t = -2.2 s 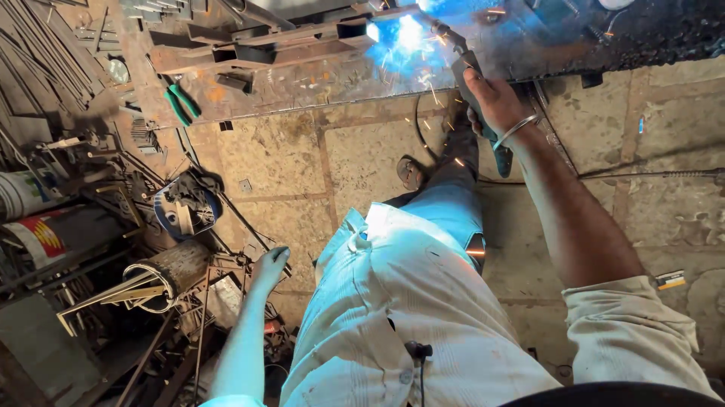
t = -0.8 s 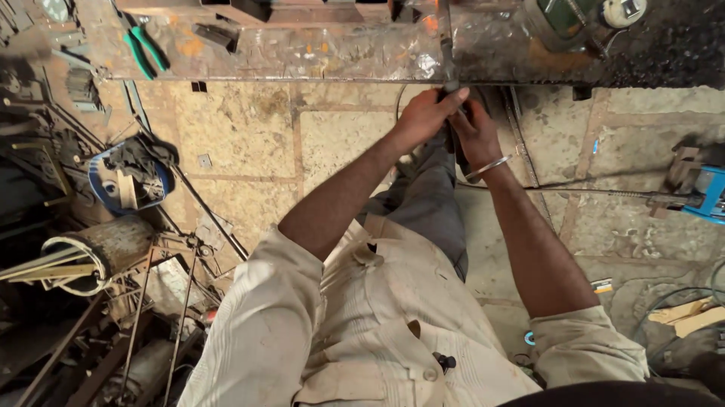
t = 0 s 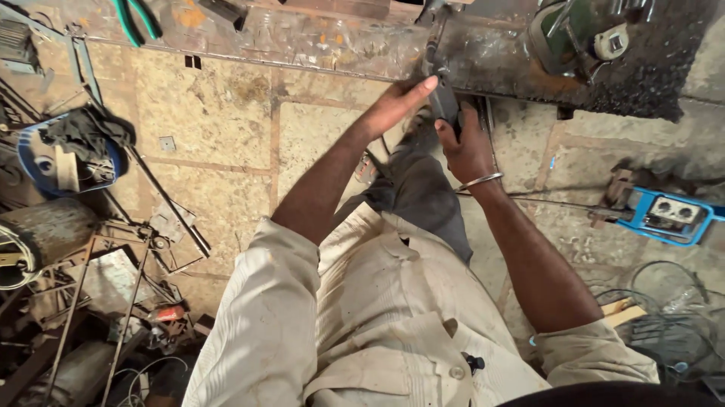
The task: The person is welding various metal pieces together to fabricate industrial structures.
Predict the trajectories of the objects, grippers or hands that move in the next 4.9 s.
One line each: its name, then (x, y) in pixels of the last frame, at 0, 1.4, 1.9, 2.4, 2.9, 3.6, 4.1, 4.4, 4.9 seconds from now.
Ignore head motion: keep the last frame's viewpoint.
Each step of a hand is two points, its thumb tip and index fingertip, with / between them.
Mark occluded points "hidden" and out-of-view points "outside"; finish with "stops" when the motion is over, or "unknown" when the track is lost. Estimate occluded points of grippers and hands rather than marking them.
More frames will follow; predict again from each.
black MIG welding torch: (442, 96) (417, 75) (417, 74) (422, 71) stops
left hand: (429, 82)/(426, 89) (405, 79)/(400, 84) (406, 80)/(398, 84) (409, 74)/(397, 85) (409, 85)/(398, 84) (410, 78)/(399, 85) (411, 79)/(400, 92) (411, 81)/(398, 93) (413, 80)/(394, 95)
right hand: (437, 123)/(456, 103) (407, 100)/(437, 92) (408, 101)/(435, 92) (412, 96)/(437, 90) (413, 103)/(436, 95) stops

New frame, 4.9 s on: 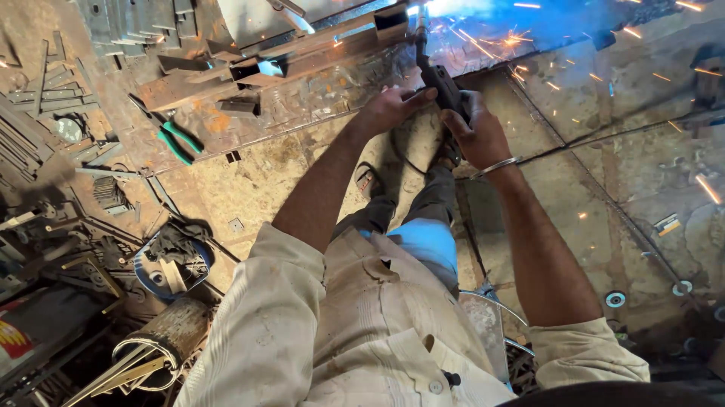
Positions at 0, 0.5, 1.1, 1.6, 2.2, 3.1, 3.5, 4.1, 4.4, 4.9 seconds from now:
black MIG welding torch: (439, 83) (441, 82) (441, 82) (452, 77) (448, 84) (445, 89) (494, 128) (531, 145) (545, 58) outside
left hand: (432, 93)/(418, 112) (432, 94)/(416, 114) (433, 95)/(417, 111) (442, 100)/(416, 98) (439, 105)/(408, 97) (436, 106)/(412, 120) (418, 121)/(403, 103) (322, 148)/(320, 131) (401, 133)/(407, 103) outside
right hand: (443, 111)/(463, 94) (445, 112)/(463, 94) (445, 112)/(465, 93) (455, 113)/(470, 93) (454, 111)/(466, 96) (450, 114)/(462, 98) (490, 158)/(497, 143) (524, 156)/(526, 151) (538, 92)/(535, 84) (668, 10)/(638, 25)

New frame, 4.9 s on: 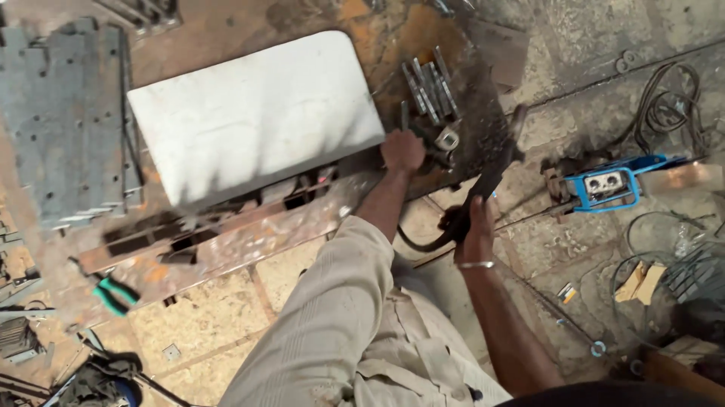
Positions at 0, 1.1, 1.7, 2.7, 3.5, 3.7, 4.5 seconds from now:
black MIG welding torch: (489, 181) (251, 277) (208, 351) (136, 133) (137, 153) stops
short steel rod: (404, 118) (15, 260) (112, 216) (131, 240) (148, 247) (152, 242) (138, 244)
left hand: (423, 142)/(411, 144) (44, 260)/(50, 242) (126, 225)/(126, 210) (125, 255)/(135, 238) (138, 259)/(159, 234) (141, 257)/(163, 230) (138, 256)/(147, 234)
right hand: (480, 198)/(470, 202) (282, 277)/(281, 246) (236, 354)/(243, 333) (174, 160)/(178, 130) (153, 272)/(160, 255) (162, 264)/(166, 246) (109, 253)/(123, 249)

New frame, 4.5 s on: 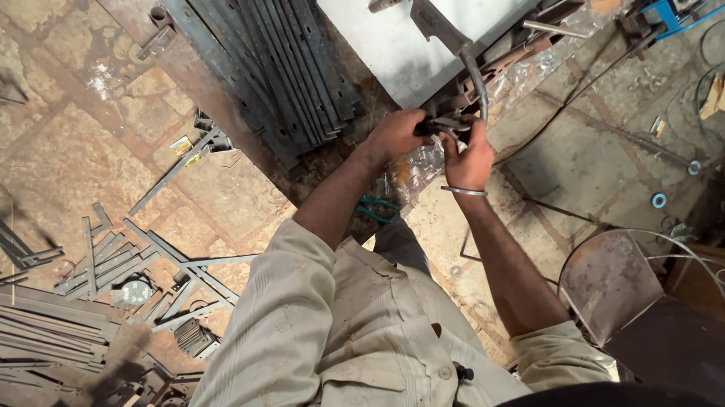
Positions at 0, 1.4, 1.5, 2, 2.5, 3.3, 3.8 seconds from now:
black MIG welding torch: (437, 25) (521, 176) (500, 190) (440, 219) (403, 212) (390, 184) (395, 183)
short steel rod: (446, 123) (435, 122) (431, 121) (426, 110) (440, 112) stops
left hand: (436, 142)/(423, 126) (445, 139)/(432, 128) (443, 140)/(432, 126) (427, 130)/(415, 111) (428, 132)/(423, 108) (394, 189)/(375, 157) (399, 189)/(369, 176)
right hand: (443, 131)/(466, 116) (516, 191)/(493, 184) (505, 204)/(475, 192) (440, 226)/(424, 218) (401, 222)/(393, 221) (385, 192)/(379, 202) (392, 189)/(383, 200)

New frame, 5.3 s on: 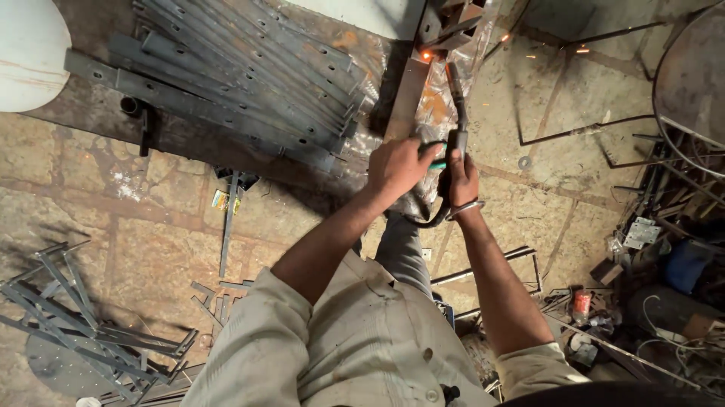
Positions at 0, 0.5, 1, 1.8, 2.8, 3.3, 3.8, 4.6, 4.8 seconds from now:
black MIG welding torch: (457, 145) (440, 156) (417, 144) (399, 111) (399, 109) (399, 110) (398, 116) (406, 116) (410, 117)
left hand: (440, 148)/(420, 156) (426, 149)/(401, 144) (410, 139)/(412, 139) (389, 102)/(397, 131) (386, 100)/(391, 136) (389, 102)/(392, 139) (388, 104)/(395, 133) (400, 108)/(389, 144) (404, 111)/(390, 140)
right hand: (457, 151)/(447, 158) (448, 170)/(437, 176) (417, 163)/(415, 158) (389, 127)/(411, 132) (388, 126)/(410, 129) (389, 127)/(411, 129) (388, 130)/(409, 133) (399, 130)/(418, 130) (403, 132)/(423, 132)

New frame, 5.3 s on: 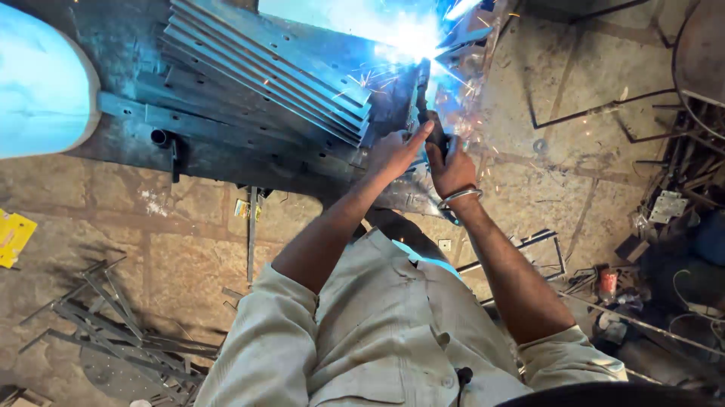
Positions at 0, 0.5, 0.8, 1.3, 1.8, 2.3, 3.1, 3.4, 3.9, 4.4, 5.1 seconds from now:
black MIG welding torch: (432, 127) (437, 125) (440, 125) (440, 125) (444, 127) stops
left hand: (430, 131)/(412, 151) (439, 138)/(416, 150) (444, 137)/(410, 152) (444, 138)/(410, 153) (449, 139)/(410, 153) stops
right hand: (429, 144)/(446, 140) (438, 143)/(454, 135) (443, 144)/(455, 141) (446, 144)/(455, 139) (449, 145)/(458, 143) stops

